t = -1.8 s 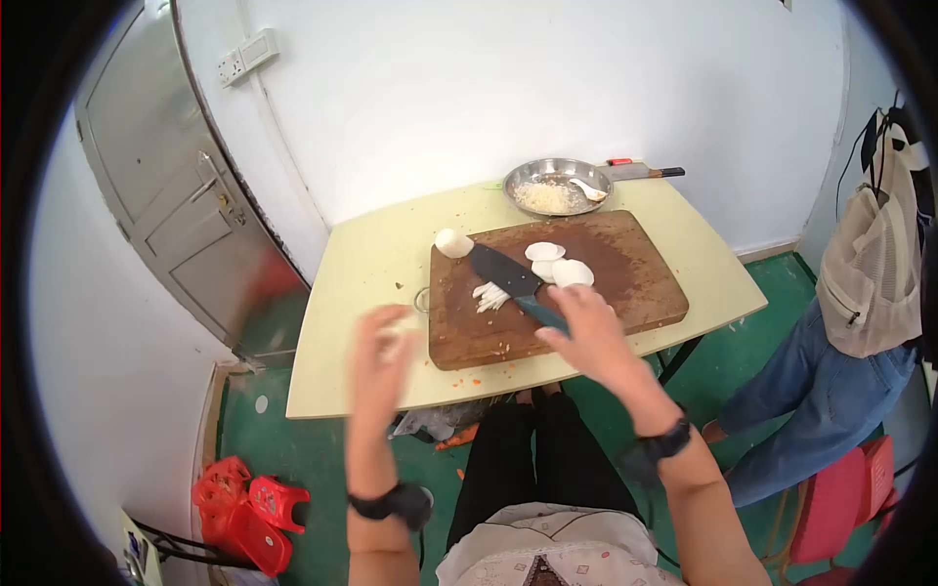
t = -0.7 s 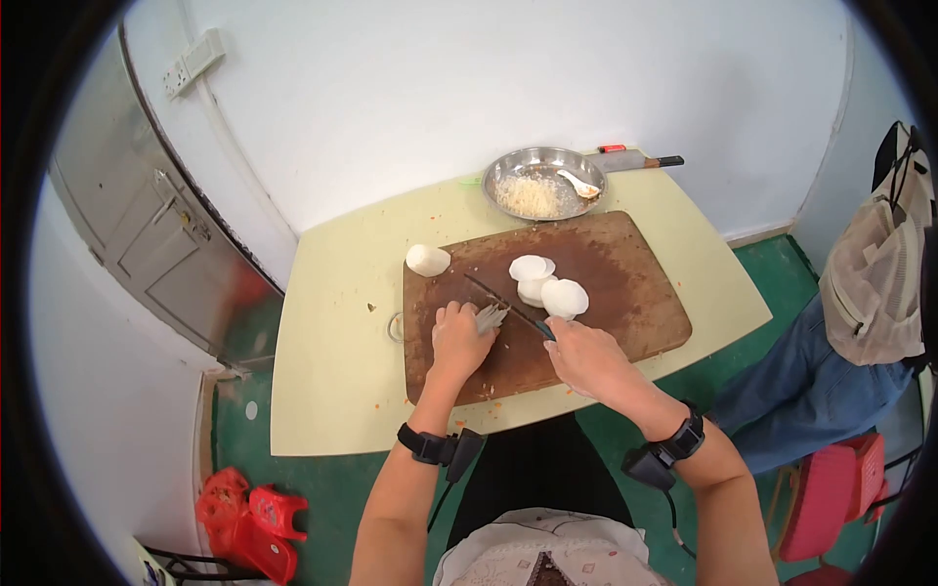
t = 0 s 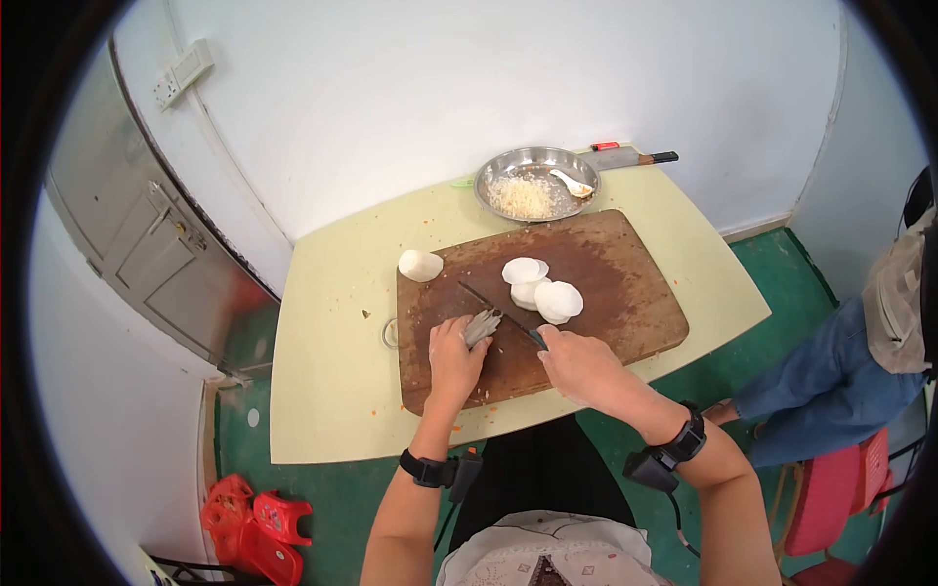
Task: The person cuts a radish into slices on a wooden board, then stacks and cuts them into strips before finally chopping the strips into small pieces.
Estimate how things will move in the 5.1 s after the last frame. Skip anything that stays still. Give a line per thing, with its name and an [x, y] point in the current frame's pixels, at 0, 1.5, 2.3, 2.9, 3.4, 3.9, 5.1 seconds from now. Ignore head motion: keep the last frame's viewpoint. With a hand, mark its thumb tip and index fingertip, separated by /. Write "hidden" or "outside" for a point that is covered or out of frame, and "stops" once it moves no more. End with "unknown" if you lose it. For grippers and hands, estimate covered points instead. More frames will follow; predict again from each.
black knife with teal handle: [507, 315] [500, 299] [494, 307] [483, 307] [484, 306] stops
right hand: [543, 355]/[549, 339] [545, 340]/[530, 307] [553, 358]/[525, 317] [544, 360]/[516, 316] [549, 362]/[520, 317] [528, 344]/[507, 307] [531, 336]/[511, 299]

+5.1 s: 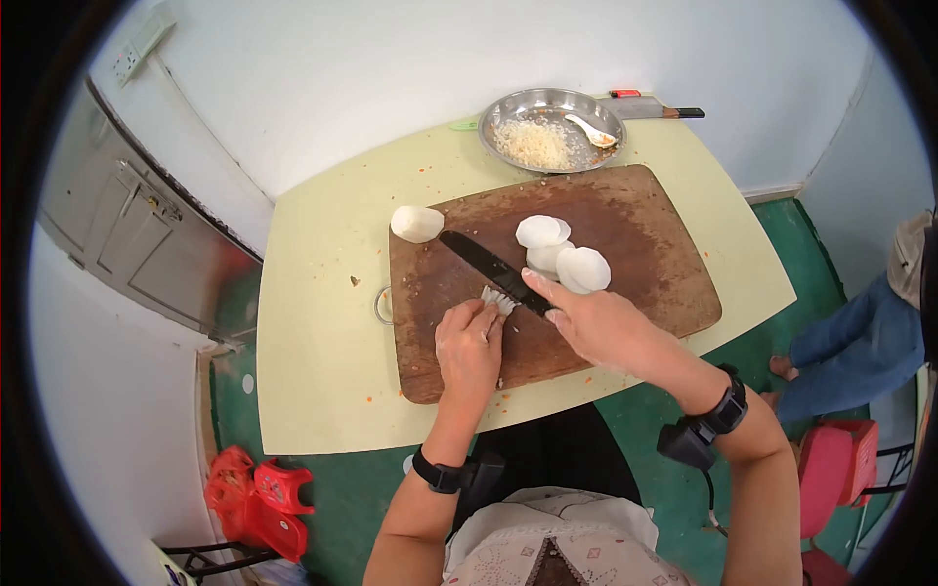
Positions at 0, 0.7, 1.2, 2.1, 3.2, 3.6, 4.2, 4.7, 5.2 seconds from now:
black knife with teal handle: [504, 275] [490, 272] [492, 286] [492, 292] [492, 295] [485, 295] [484, 293] [488, 305] [483, 290]
right hand: [556, 318]/[532, 272] [538, 315]/[512, 268] [563, 345]/[535, 296] [550, 351]/[526, 299] [551, 352]/[527, 302] [555, 359]/[525, 309] [541, 351]/[520, 299] [552, 364]/[511, 312] [543, 348]/[517, 296]

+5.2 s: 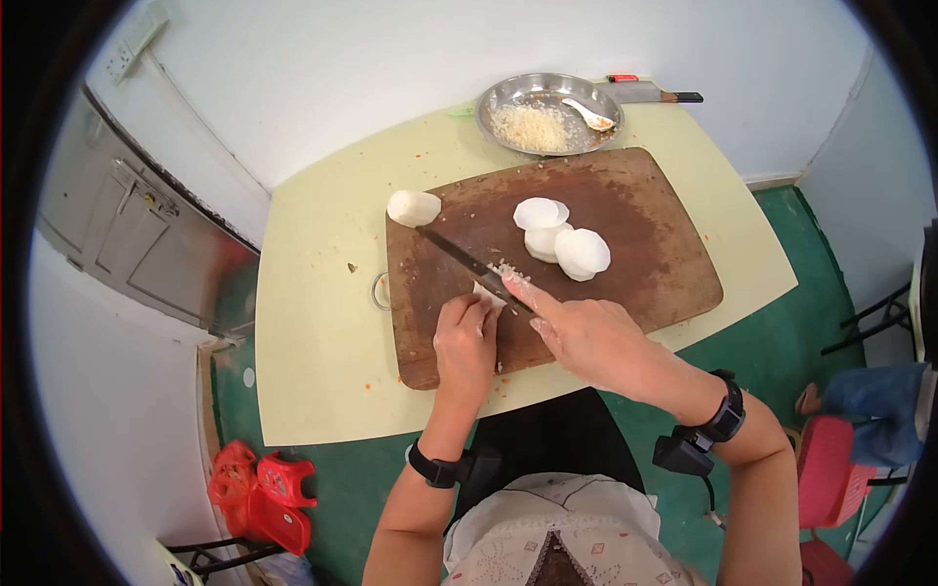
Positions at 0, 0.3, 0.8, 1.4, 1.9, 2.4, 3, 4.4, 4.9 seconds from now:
black knife with teal handle: [481, 271] [480, 285] [474, 274] [480, 291] [475, 288] [473, 281] [464, 285] [467, 294] [470, 290]
right hand: [543, 330]/[515, 277] [547, 343]/[516, 292] [528, 316]/[502, 272] [544, 350]/[517, 298] [541, 340]/[507, 290] [535, 335]/[509, 283] [521, 339]/[489, 290] [530, 353]/[496, 302] [537, 348]/[507, 295]

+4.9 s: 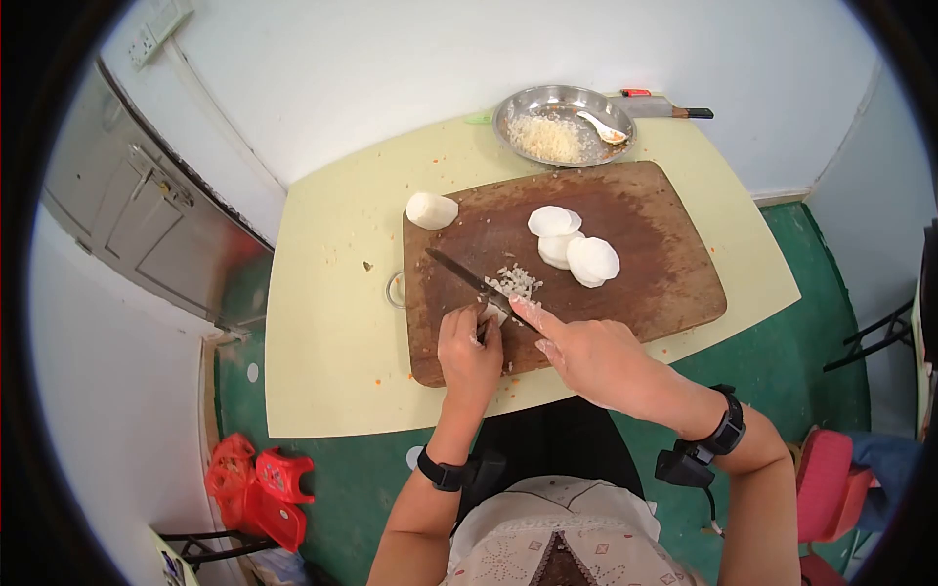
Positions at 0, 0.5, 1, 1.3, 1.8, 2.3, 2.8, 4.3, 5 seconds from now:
black knife with teal handle: [487, 290] [477, 299] [480, 299] [480, 304] [478, 288] [476, 299] [476, 295] [467, 296] [471, 308]
left hand: [488, 320]/[484, 309] [488, 328]/[488, 317] [493, 329]/[484, 318] [492, 330]/[487, 317] [491, 330]/[486, 321] [492, 329]/[489, 321] [479, 334]/[475, 320] [474, 336]/[471, 322] [457, 341]/[454, 330]
right hand: [548, 348]/[522, 296] [543, 357]/[505, 309] [545, 354]/[515, 303] [545, 360]/[515, 310] [535, 340]/[508, 292] [538, 353]/[511, 306] [536, 348]/[508, 297] [518, 336]/[494, 291] [533, 363]/[506, 315]

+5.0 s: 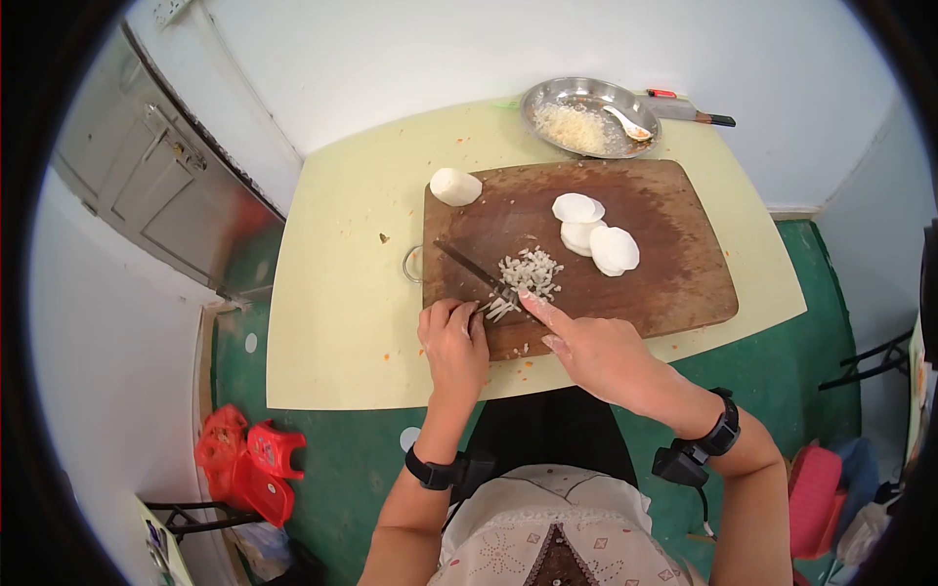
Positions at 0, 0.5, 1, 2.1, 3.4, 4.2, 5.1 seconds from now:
black knife with teal handle: [495, 284] [495, 286] [496, 288] [483, 289] [495, 279] [484, 281] [476, 276]
left hand: [474, 319]/[473, 308] [476, 307]/[480, 300] [492, 316]/[482, 304] [493, 317]/[491, 310] stops
right hand: [553, 345]/[530, 294] [552, 348]/[532, 294] [555, 353]/[531, 299] [544, 345]/[517, 296] [544, 331]/[523, 276] [538, 335]/[516, 287] [532, 335]/[512, 284]

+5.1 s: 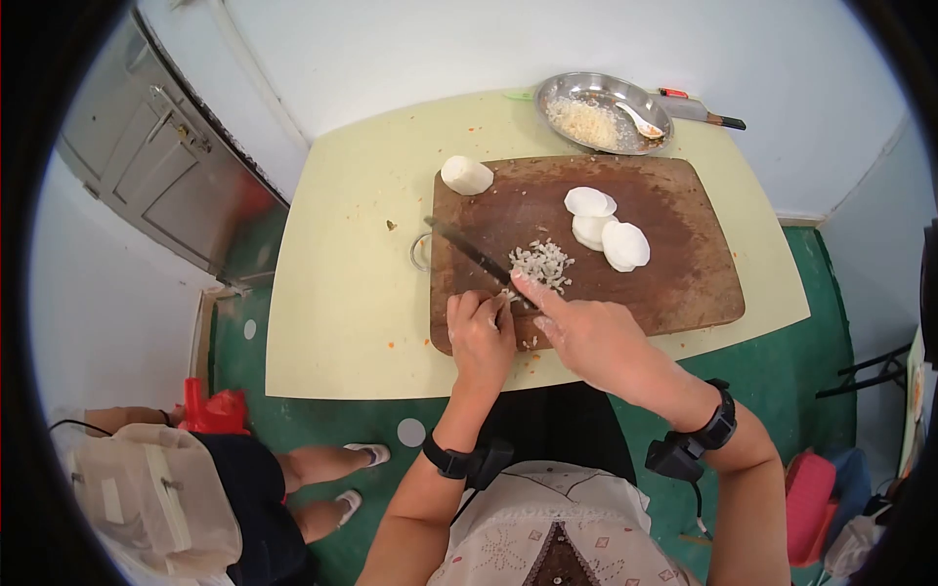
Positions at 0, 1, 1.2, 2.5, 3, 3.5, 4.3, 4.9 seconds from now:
black knife with teal handle: [490, 265] [485, 280] [488, 282] [518, 378] [525, 362] [533, 272] [592, 267] [599, 271]
right hand: [544, 327]/[525, 275] [537, 339]/[513, 286] [539, 332]/[518, 281] [603, 420]/[561, 398] [603, 407]/[565, 384] [605, 310]/[582, 282] [611, 293]/[607, 269] [611, 295]/[611, 280]

